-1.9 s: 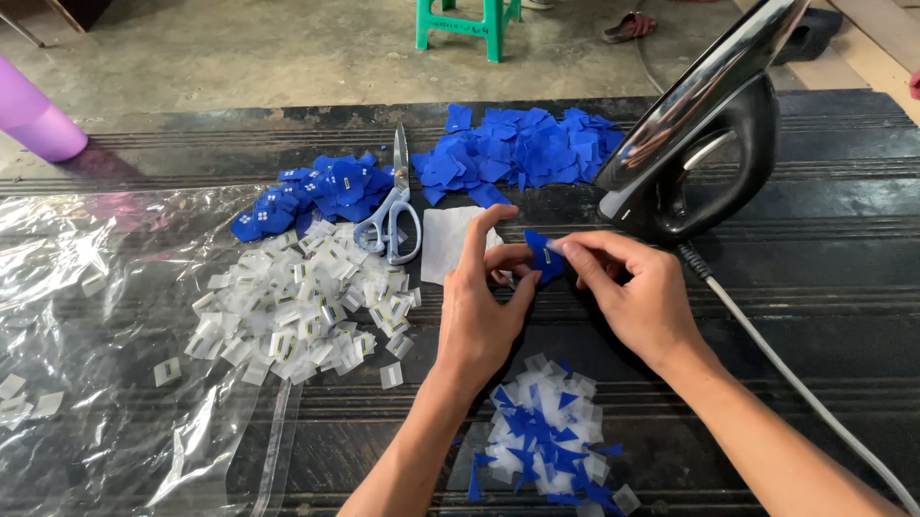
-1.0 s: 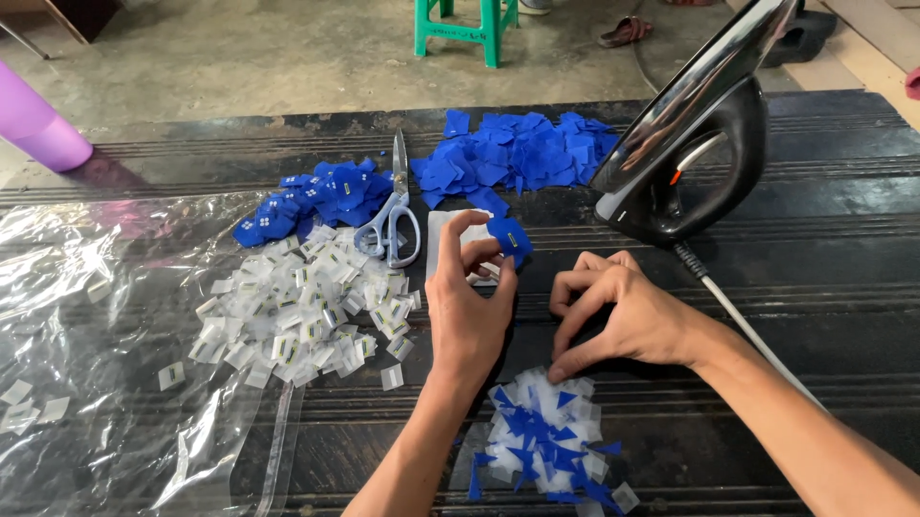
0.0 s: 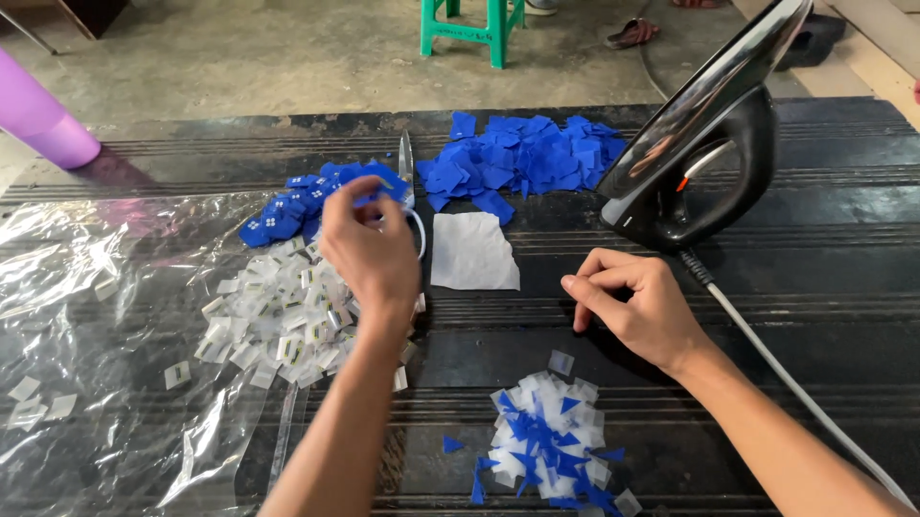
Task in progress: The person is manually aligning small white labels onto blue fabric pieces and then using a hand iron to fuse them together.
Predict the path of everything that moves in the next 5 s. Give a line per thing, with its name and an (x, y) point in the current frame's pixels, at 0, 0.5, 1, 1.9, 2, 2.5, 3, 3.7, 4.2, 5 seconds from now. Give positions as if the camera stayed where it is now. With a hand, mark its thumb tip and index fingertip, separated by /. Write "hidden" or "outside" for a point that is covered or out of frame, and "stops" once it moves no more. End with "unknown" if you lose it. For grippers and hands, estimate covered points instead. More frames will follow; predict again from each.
blue fabric piece: (385, 181) hidden hidden (339, 202) stops
blue fabric piece: (494, 207) (494, 207) (494, 207) (531, 268) (535, 269) (537, 276) (537, 276) (537, 276) (535, 275) (550, 288)
small translucent white label: hidden hidden hidden hidden hidden hidden hidden hidden (391, 276) (557, 259)
white pressing cloth: (473, 253) (473, 253) (473, 253) (467, 241) (469, 241) (465, 237) (457, 242) stops
left hand: (381, 200)/(379, 182) (381, 210)/(365, 195) (372, 216)/(347, 214) (476, 265)/(481, 249) (476, 265)/(481, 247) (472, 264)/(472, 244) (527, 285)/(527, 268) (412, 287)/(390, 272) (409, 283)/(398, 268) (550, 270)/(561, 242)
right hand: (564, 282)/(575, 329) (563, 282)/(577, 327) (561, 285)/(572, 328) (548, 276)/(549, 271) (559, 272)/(537, 258) (554, 279)/(545, 265) (549, 281)/(545, 267) (550, 280)/(546, 268) (549, 279)/(546, 268) (558, 268)/(560, 258)

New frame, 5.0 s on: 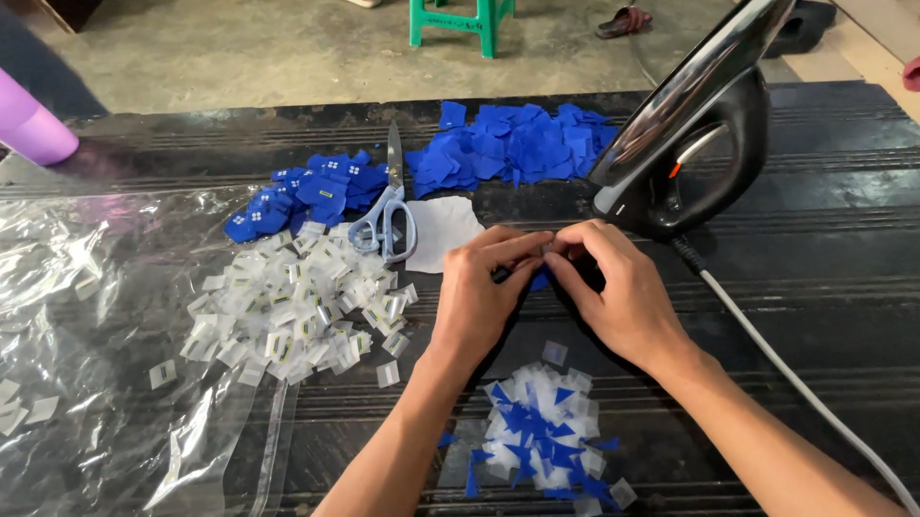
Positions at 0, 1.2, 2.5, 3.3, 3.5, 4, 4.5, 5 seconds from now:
small translucent white label: (548, 248) (550, 260) (528, 268) stops
left hand: (541, 260)/(552, 231) (544, 259)/(550, 240) (525, 286)/(522, 257) (527, 292)/(522, 257) (527, 291)/(522, 256) (527, 291)/(522, 256) (526, 291)/(521, 256) (522, 283)/(521, 242)
right hand: (549, 258)/(552, 248) (551, 268)/(552, 257) (539, 274)/(534, 260) (537, 274)/(532, 253) (541, 277)/(536, 251) (540, 276)/(535, 251) (537, 277)/(534, 243) (536, 270)/(538, 238)

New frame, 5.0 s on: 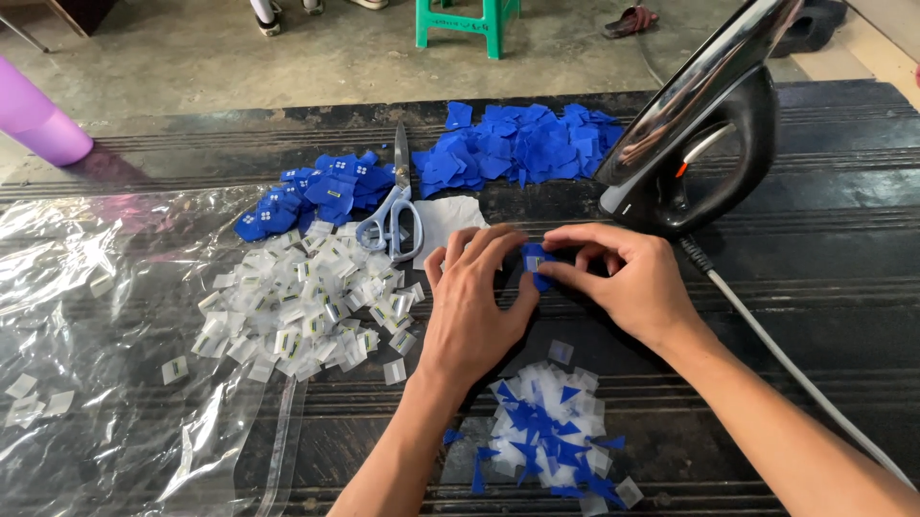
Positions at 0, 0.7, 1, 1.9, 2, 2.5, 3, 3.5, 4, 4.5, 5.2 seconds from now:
white pressing cloth: (450, 227) (457, 225) (523, 231) (557, 264) stops
black and chrome iron: (697, 128) (697, 128) (697, 128) (697, 128) (697, 128) (697, 128) (697, 128) (697, 128) (700, 124) (688, 199) (677, 264)
left hand: (528, 281)/(527, 241) (459, 263)/(466, 238) (516, 268)/(529, 242) (546, 288)/(526, 251) (547, 288)/(525, 253) (536, 286)/(524, 249) (530, 288)/(524, 249) (531, 290)/(524, 252) (535, 286)/(524, 250) (535, 291)/(524, 250) (538, 295)/(523, 248)
right hand: (542, 268)/(544, 237) (573, 250)/(556, 232) (595, 215)/(567, 210) (581, 251)/(578, 227) (579, 245)/(582, 222) (546, 274)/(551, 254) (548, 274)/(551, 254) (646, 220)/(642, 225) (733, 163)/(737, 177) (680, 107)/(732, 164) (628, 226)/(720, 234)

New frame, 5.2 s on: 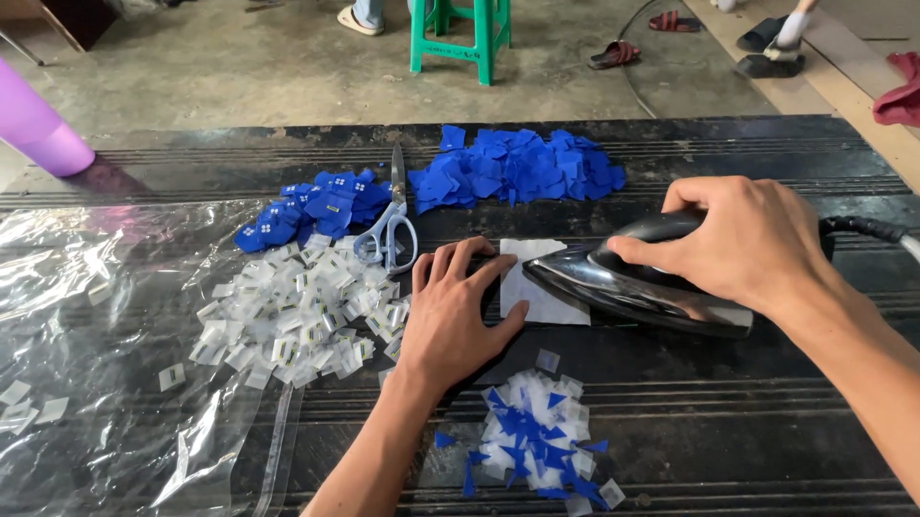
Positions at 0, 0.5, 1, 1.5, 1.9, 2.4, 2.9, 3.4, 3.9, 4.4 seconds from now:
white pressing cloth: (543, 281) (543, 280) (544, 280) (542, 280) (544, 282) (543, 280) (542, 276) (544, 273) (486, 238) (453, 241)
black and chrome iron: (654, 276) (653, 281) (650, 275) (654, 283) (663, 263) (676, 145) (696, 155) stops
left hand: (527, 304)/(513, 261) (527, 303)/(514, 260) (527, 305)/(514, 259) (527, 303)/(513, 259) (527, 304)/(514, 260) (525, 303)/(511, 264) (520, 329)/(523, 267) (517, 310)/(522, 294) (475, 266)/(482, 258) (456, 255)/(456, 256)
right hand: (609, 241)/(692, 249) (598, 247)/(659, 251) (602, 248)/(663, 248) (606, 262)/(672, 256) (625, 226)/(673, 237) (744, 110)/(737, 129) (762, 148)/(745, 176) (757, 207)/(772, 210) (555, 282)/(563, 286) (536, 296)/(537, 288)

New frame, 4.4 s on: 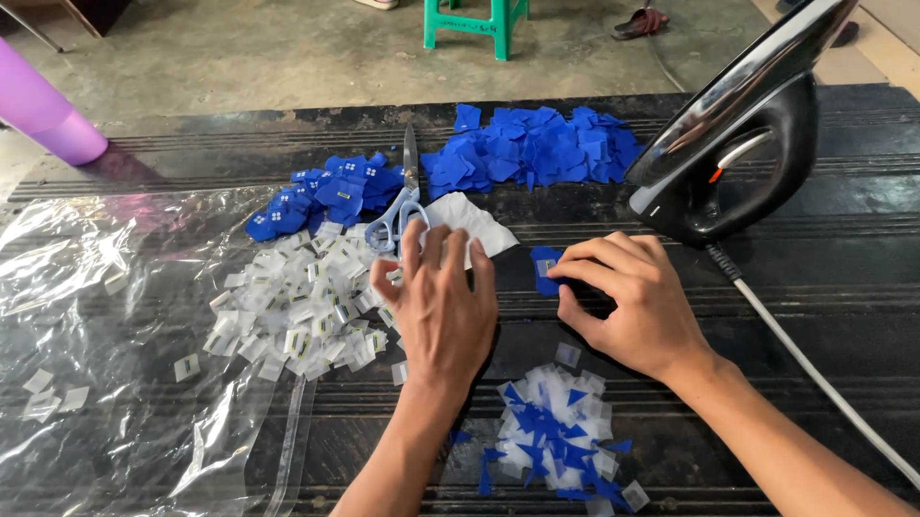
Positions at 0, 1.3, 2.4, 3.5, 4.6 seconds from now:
blue fabric piece: (546, 270) (555, 257) (542, 251) (546, 265) (543, 270)
left hand: (471, 246)/(471, 246) (543, 290)/(535, 219) (535, 273)/(525, 219) (540, 274)/(523, 213) (525, 255)/(512, 214)
right hand: (556, 288)/(558, 280) (559, 269)/(556, 240) (553, 268)/(553, 250) (554, 259)/(552, 256) (547, 263)/(541, 240)

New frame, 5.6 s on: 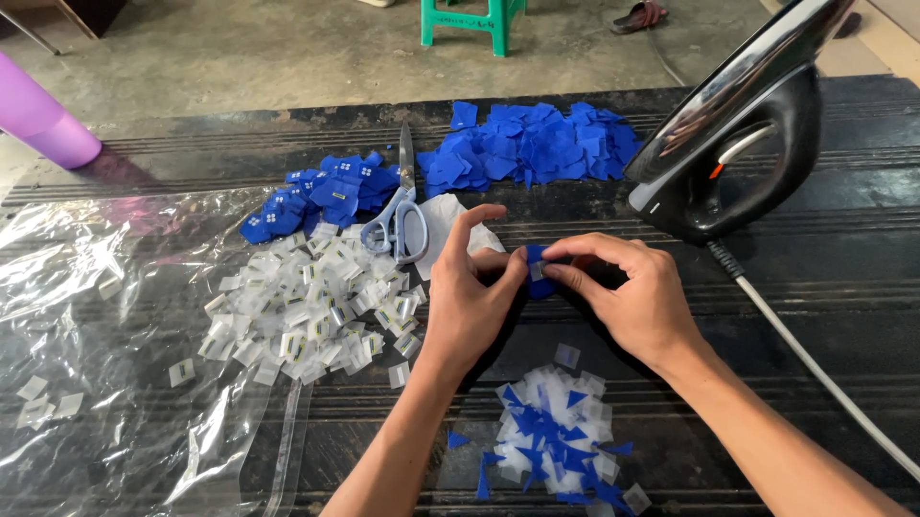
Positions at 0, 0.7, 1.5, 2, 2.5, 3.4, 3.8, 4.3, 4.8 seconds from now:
left hand: (518, 257)/(505, 214) (517, 254)/(503, 216) (519, 249)/(502, 215) (520, 252)/(502, 214) (525, 260)/(504, 211) (547, 276)/(507, 210) stops
right hand: (545, 265)/(541, 252) (544, 268)/(545, 262) (565, 410)/(558, 393) (558, 258)/(555, 242) (542, 257)/(540, 227) (557, 250)/(555, 231) (546, 267)/(550, 229) (559, 240)/(549, 225) (550, 265)/(554, 234)

